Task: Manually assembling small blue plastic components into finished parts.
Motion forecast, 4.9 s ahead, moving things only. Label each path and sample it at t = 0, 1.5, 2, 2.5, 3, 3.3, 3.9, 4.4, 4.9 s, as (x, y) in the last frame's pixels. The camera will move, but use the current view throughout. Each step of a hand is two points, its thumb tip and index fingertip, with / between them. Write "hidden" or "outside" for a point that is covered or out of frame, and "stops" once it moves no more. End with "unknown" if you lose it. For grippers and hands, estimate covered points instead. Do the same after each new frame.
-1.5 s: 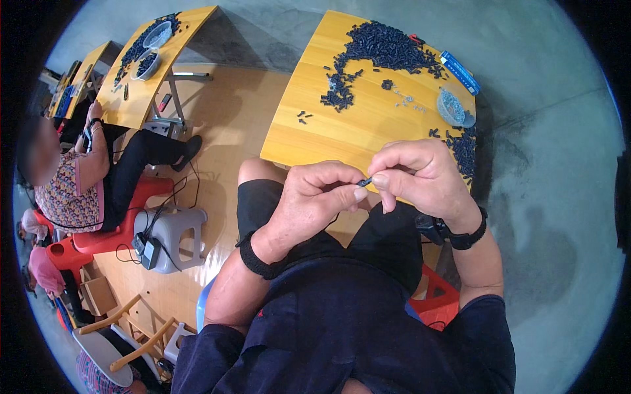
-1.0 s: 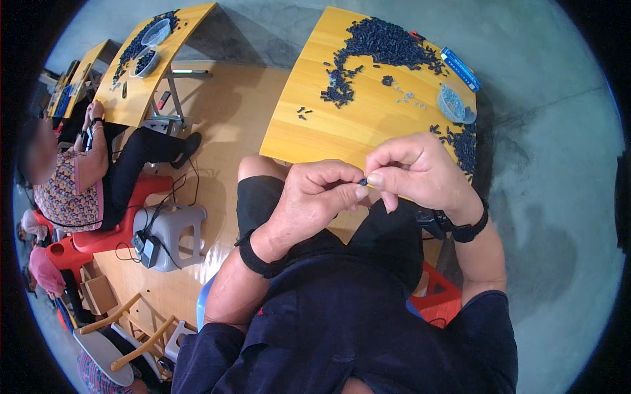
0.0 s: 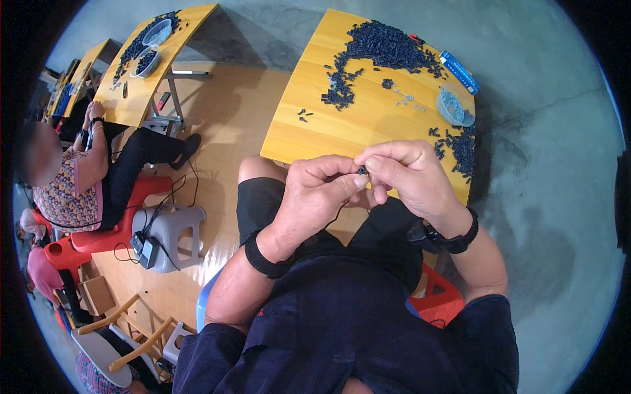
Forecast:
small dark blue plastic assembly: (362, 170) (373, 187) (374, 191) (375, 194) (374, 195) (373, 188) (370, 182) (368, 177) hidden
left hand: (361, 176)/(366, 174) (376, 196)/(387, 183) (383, 208)/(390, 205) (376, 203)/(390, 193) (374, 203)/(385, 194) (377, 198)/(385, 190) (375, 198)/(384, 193) (369, 183)/(373, 184) (363, 183)/(370, 174)
right hand: (369, 167)/(359, 167) (378, 166)/(372, 202) (371, 185)/(383, 217) (374, 167)/(379, 211) (381, 168)/(378, 215) (379, 163)/(381, 209) (368, 168)/(378, 204) (388, 148)/(376, 201) (357, 177)/(356, 180)

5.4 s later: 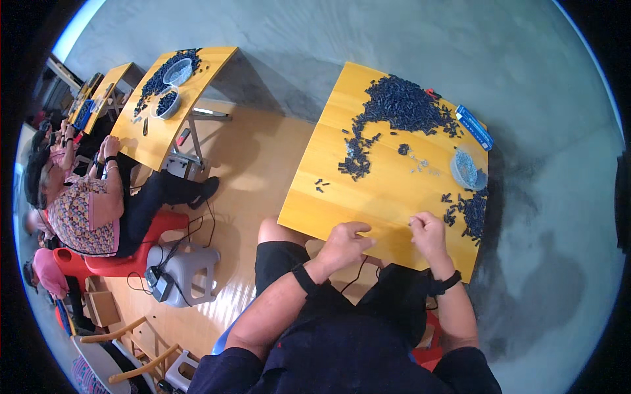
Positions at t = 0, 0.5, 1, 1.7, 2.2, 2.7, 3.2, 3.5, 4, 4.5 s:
small dark blue plastic housing: (345, 131) (345, 131) (345, 130) (356, 167) (358, 194) (346, 216) (335, 222) (336, 224) (343, 227) hidden
left hand: (375, 241)/(369, 233) (339, 216)/(340, 221) (342, 218)/(342, 225) (338, 205)/(339, 196) (359, 204)/(362, 189) (347, 220)/(349, 217) (338, 225)/(339, 223) (337, 227)/(338, 226) (344, 231)/(344, 227) (342, 225)/(342, 223)
right hand: (413, 221)/(413, 222) (399, 171)/(399, 171) (349, 133)/(353, 134) (361, 169)/(355, 173) (367, 192)/(356, 197) (431, 174)/(431, 173) (424, 197)/(423, 197) (449, 209)/(449, 204) (431, 203)/(433, 204) (401, 184)/(403, 184)

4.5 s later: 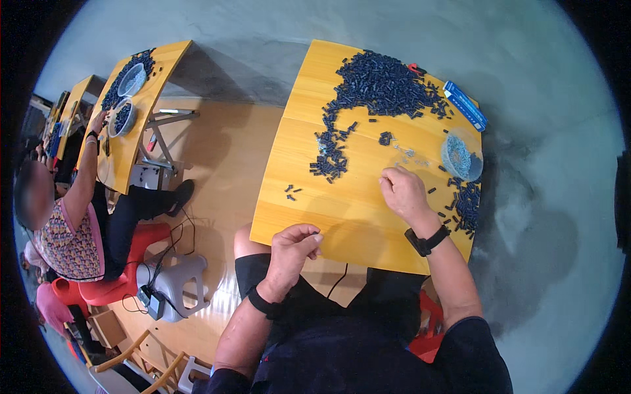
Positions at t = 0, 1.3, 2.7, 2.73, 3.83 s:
small dark blue plastic housing: hidden hidden (339, 240) (340, 240) (328, 234)
left hand: (319, 236)/(319, 233) (310, 237)/(312, 233) (338, 244)/(342, 240) (338, 245)/(341, 240) (326, 239)/(330, 236)
right hand: (384, 180)/(386, 179) (443, 190)/(447, 192) (350, 231)/(350, 234) (358, 218)/(358, 221) (397, 138)/(397, 138)

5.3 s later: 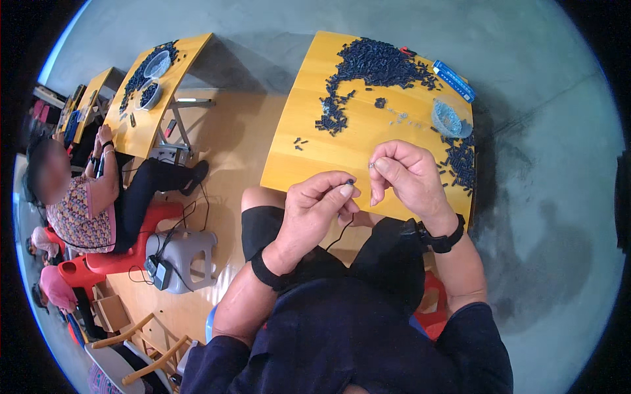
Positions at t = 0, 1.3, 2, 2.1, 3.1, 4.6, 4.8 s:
small dark blue plastic housing: (350, 182) (349, 202) hidden hidden (338, 163) (346, 198) (350, 202)
small dark blue plastic cap: hidden hidden hidden hidden (343, 110) (355, 191) (352, 198)
left hand: (346, 189)/(353, 180) (349, 209)/(355, 202) (345, 203)/(351, 201) (345, 202)/(351, 200) (336, 167)/(340, 163) (343, 206)/(350, 198) (345, 209)/(355, 203)
right hand: (381, 162)/(373, 166) (357, 201)/(357, 203) (349, 210)/(350, 197) (350, 208)/(350, 195) (348, 110)/(347, 106) (367, 191)/(359, 188) (365, 197)/(357, 194)

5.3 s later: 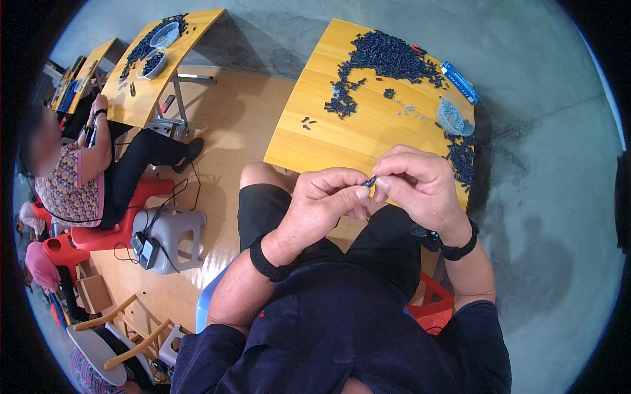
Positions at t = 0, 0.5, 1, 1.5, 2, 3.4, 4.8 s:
small dark blue plastic housing: (367, 184) (370, 192) (369, 199) (366, 196) (364, 190) (361, 203) (368, 202)
small dark blue plastic cap: (373, 179) (375, 190) (372, 189) (370, 188) (367, 188) (365, 198) (374, 199)
left hand: (363, 189)/(373, 186) (365, 194)/(374, 196) (366, 201)/(371, 205) (363, 200)/(372, 202) (361, 196)/(368, 198) (363, 207)/(365, 209) (368, 210)/(371, 203)
right hand: (384, 181)/(378, 177) (387, 192)/(382, 185) (382, 198)/(376, 194) (378, 198)/(371, 195) (377, 178)/(369, 182) (372, 188)/(367, 197) (384, 190)/(377, 197)

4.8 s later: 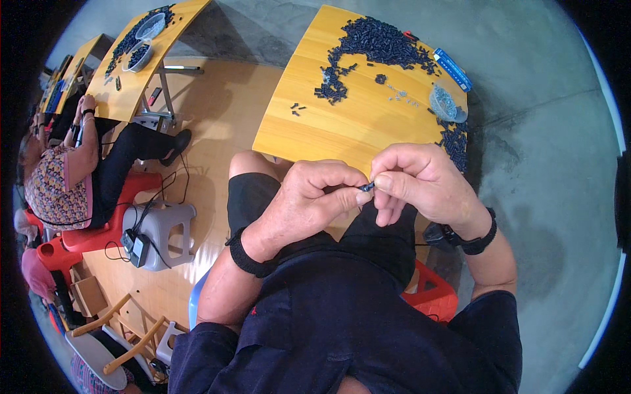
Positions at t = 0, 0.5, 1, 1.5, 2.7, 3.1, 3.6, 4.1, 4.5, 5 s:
small dark blue plastic housing: (364, 188) (364, 191) (363, 186) (363, 181) (348, 187) (346, 190) (344, 190) (354, 193) stops
small dark blue plastic cap: (371, 184) (371, 187) (369, 182) (367, 178) (356, 182) (354, 186) (350, 186) (361, 187) stops
left hand: (364, 196)/(367, 189) (365, 198)/(369, 194) (362, 196)/(366, 198) (363, 190)/(364, 193) (354, 195)/(357, 188) (351, 197)/(353, 190) (349, 196)/(352, 190) (355, 202)/(359, 194) (357, 201)/(359, 196) (358, 203)/(361, 204)
right hand: (381, 175)/(374, 183) (383, 188)/(373, 187) (383, 193)/(368, 191) (377, 173)/(368, 175) (368, 168)/(362, 178) (362, 174)/(356, 180) (358, 173)/(353, 181) (369, 180)/(367, 187) (367, 182)/(365, 188) (368, 188)/(364, 195)

